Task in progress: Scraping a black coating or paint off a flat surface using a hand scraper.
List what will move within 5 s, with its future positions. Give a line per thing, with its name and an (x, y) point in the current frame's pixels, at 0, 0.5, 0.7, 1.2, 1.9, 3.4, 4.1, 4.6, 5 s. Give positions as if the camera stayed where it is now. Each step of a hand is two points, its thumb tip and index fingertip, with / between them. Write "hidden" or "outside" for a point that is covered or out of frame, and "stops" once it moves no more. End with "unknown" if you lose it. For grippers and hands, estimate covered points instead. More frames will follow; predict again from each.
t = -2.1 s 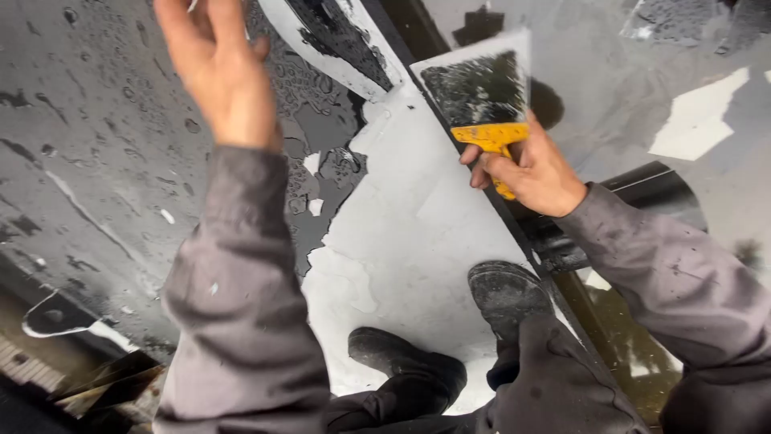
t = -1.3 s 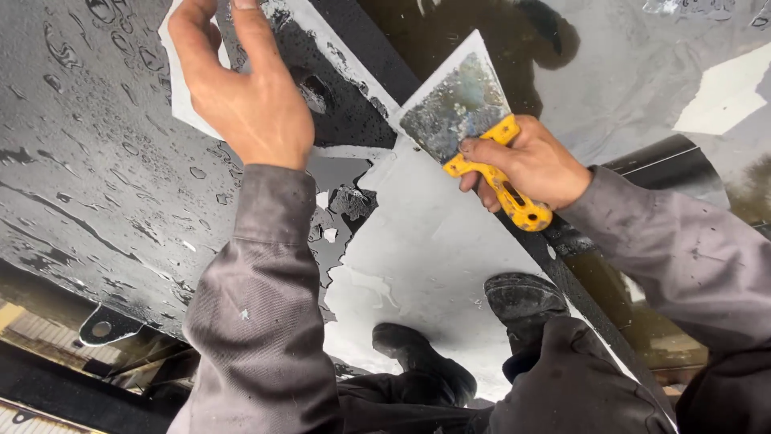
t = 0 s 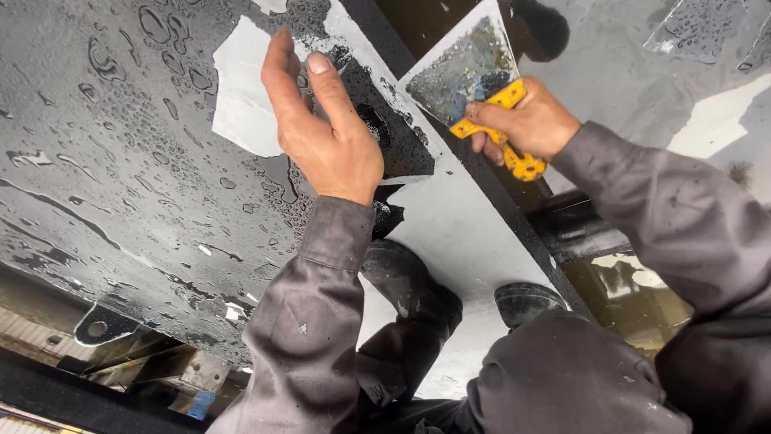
yellow-handled metal scraper: (477, 94) (477, 105) (479, 102) (469, 98) (524, 177) (485, 205) (482, 197) (503, 198) (501, 198)
left hand: (320, 62)/(286, 38) (307, 65)/(283, 40) (309, 63)/(288, 38) (308, 62)/(293, 32) (299, 67)/(302, 33) (295, 72)/(310, 40) (277, 80)/(299, 36) (296, 75)/(308, 36) (288, 78)/(305, 36)
right hand: (470, 111)/(465, 121) (470, 122)/(470, 134) (472, 117)/(465, 129) (458, 115)/(455, 128) (517, 196)/(514, 201) (481, 207)/(458, 212) (477, 194)/(459, 200) (497, 202)/(477, 201) (497, 199)/(478, 200)

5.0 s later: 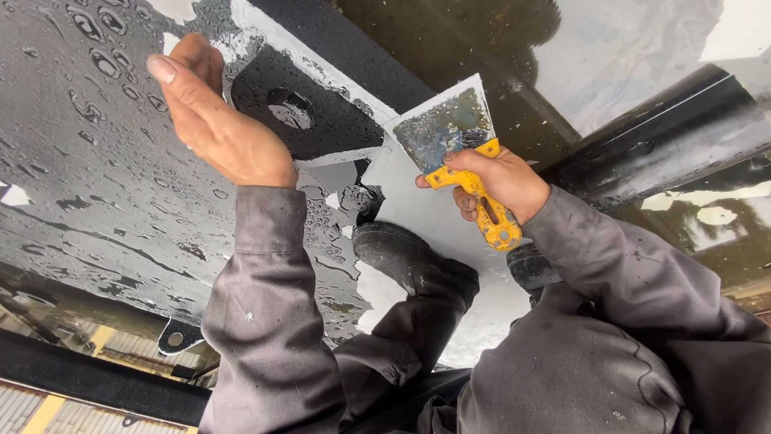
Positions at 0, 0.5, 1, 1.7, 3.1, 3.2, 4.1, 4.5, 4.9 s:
yellow-handled metal scraper: (458, 154) (452, 164) (442, 164) (440, 167) (461, 176) (463, 176) (460, 173) (451, 171) (446, 174)
left hand: (160, 80)/(195, 36) (157, 86)/(194, 35) (151, 96)/(188, 39) (155, 99)/(182, 40) (168, 86)/(199, 43) (165, 85)/(197, 42) (161, 85)/(192, 42) (160, 87)/(196, 48) (157, 95)/(191, 44)
right hand: (452, 157)/(436, 162) (442, 166)/(421, 190) (434, 164)/(420, 172) (433, 167)/(419, 173) (459, 185)/(439, 155) (458, 186)/(435, 152) (488, 178)/(433, 151) (484, 175)/(422, 151) (469, 168)/(417, 152)

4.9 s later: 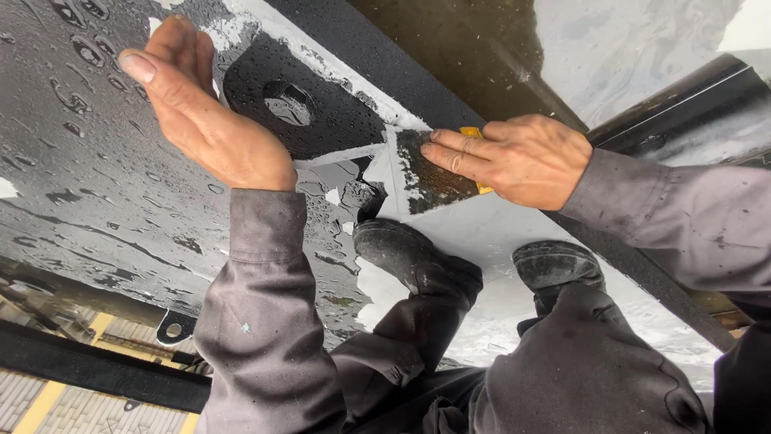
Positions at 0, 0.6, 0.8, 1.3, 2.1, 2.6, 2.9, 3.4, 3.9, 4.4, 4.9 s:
yellow-handled metal scraper: (458, 166) (360, 132) (462, 163) (462, 163) (446, 155) (413, 148) (442, 134) (448, 158) (445, 160) (437, 151) (436, 143)
left hand: (139, 78)/(178, 19) (137, 89)/(126, 29) (129, 85)/(154, 13) (134, 80)/(161, 15) (136, 86)/(170, 21) (126, 92)/(162, 23) (121, 92)/(156, 17) (128, 85)/(166, 16) (124, 80)/(171, 17) (118, 81)/(169, 23) (120, 76)/(166, 17)
right hand: (483, 160)/(427, 143) (392, 151)/(341, 108) (491, 162)/(436, 146) (481, 160)/(429, 141) (465, 160)/(416, 133) (428, 145)/(375, 119) (475, 151)/(418, 105) (483, 162)/(418, 134) (479, 172)/(415, 137) (462, 154)/(411, 127) (455, 150)/(405, 123)

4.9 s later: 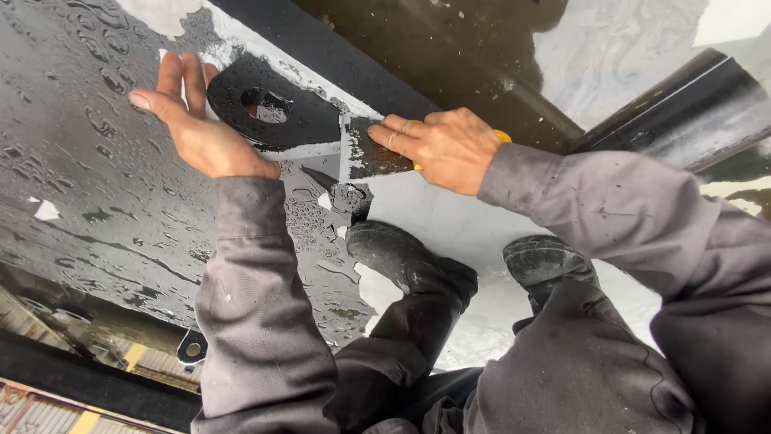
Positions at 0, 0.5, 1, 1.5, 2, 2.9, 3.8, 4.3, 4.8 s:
yellow-handled metal scraper: (404, 145) (397, 141) (363, 87) (413, 154) (404, 149) (406, 150) (401, 147) (399, 146) (407, 149)
right hand: (423, 151)/(374, 128) (419, 144)/(370, 124) (375, 104)/(332, 71) (433, 156)/(375, 143) (427, 151)/(365, 137) (423, 161)/(371, 140) (432, 149)/(373, 134) (432, 153)/(367, 130) (440, 155)/(376, 133)

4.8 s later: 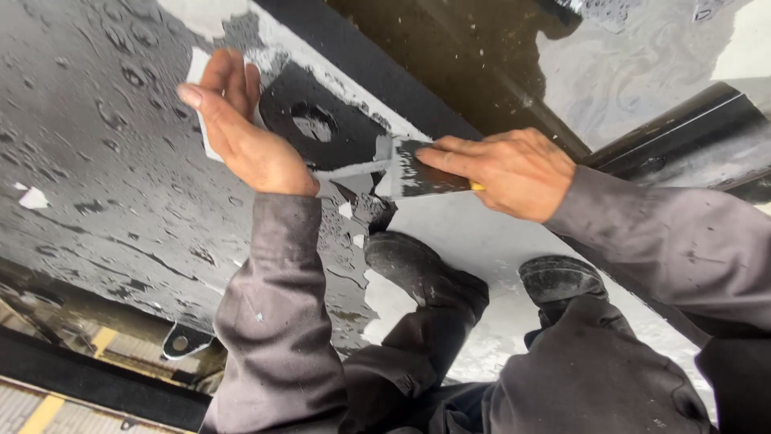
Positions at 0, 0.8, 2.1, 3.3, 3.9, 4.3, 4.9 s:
yellow-handled metal scraper: (455, 168) (519, 156) (415, 94) (453, 130) (443, 134) (421, 104) (476, 162)
left hand: (190, 105)/(221, 57) (192, 97)/(221, 50) (184, 98)/(212, 52) (189, 96)/(211, 51) (194, 94)/(221, 53) (192, 88)/(211, 49) (198, 99)/(217, 55)
right hand: (487, 175)/(426, 151) (519, 171)/(511, 129) (444, 89)/(388, 91) (446, 148)/(436, 149) (433, 139)/(428, 137) (411, 112)/(408, 107) (466, 177)/(468, 170)

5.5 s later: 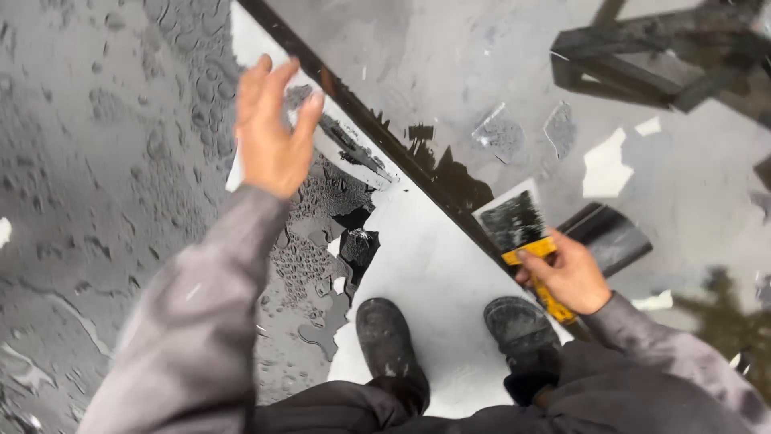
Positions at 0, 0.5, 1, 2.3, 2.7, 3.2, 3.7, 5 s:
yellow-handled metal scraper: (523, 239) (541, 276) (577, 336) (519, 345) (395, 263) (385, 256) (390, 241) (364, 226)
left hand: (315, 99)/(290, 66) outside (309, 397)/(315, 360) (389, 315)/(399, 306) (374, 278)/(391, 276) (374, 269)/(390, 270) (378, 259)/(399, 258) (358, 246)/(373, 256)
right hand: (521, 256)/(517, 242) (535, 294)/(535, 282) (569, 350)/(567, 341) (522, 374)/(528, 350) (398, 269)/(401, 266) (408, 271)/(406, 261) (409, 256)/(410, 250) (384, 244)/(382, 251)

